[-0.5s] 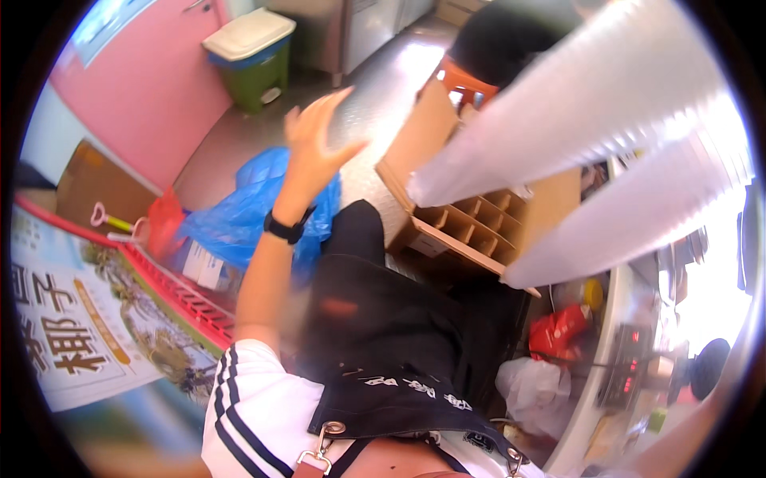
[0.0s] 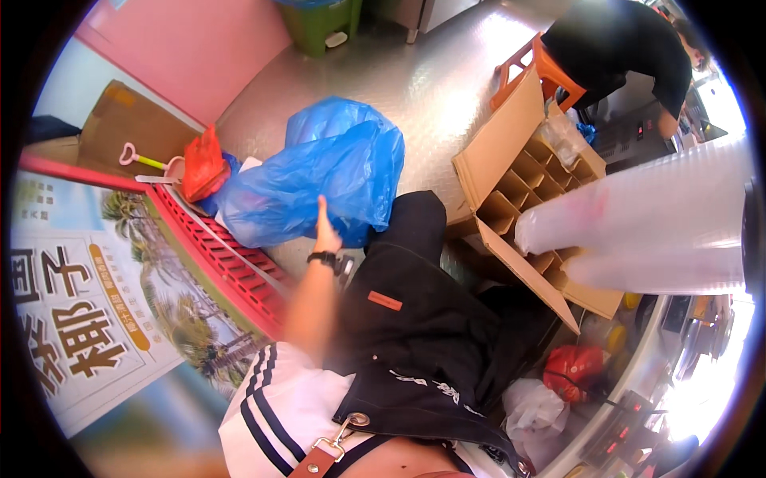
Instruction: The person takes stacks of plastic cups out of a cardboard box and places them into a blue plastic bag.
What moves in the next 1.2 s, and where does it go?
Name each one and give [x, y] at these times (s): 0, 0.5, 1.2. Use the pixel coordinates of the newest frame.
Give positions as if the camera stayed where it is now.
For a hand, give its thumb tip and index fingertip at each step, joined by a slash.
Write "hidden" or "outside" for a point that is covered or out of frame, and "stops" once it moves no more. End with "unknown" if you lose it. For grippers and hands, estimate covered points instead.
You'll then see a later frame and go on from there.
blue plastic bag: [321, 177] [334, 150] [315, 103]
sleeved stacks of clear plastic cups: hidden [644, 113] [668, 119]
left hand: [319, 197]/[334, 202] [313, 207]/[309, 212] [302, 187]/[295, 191]

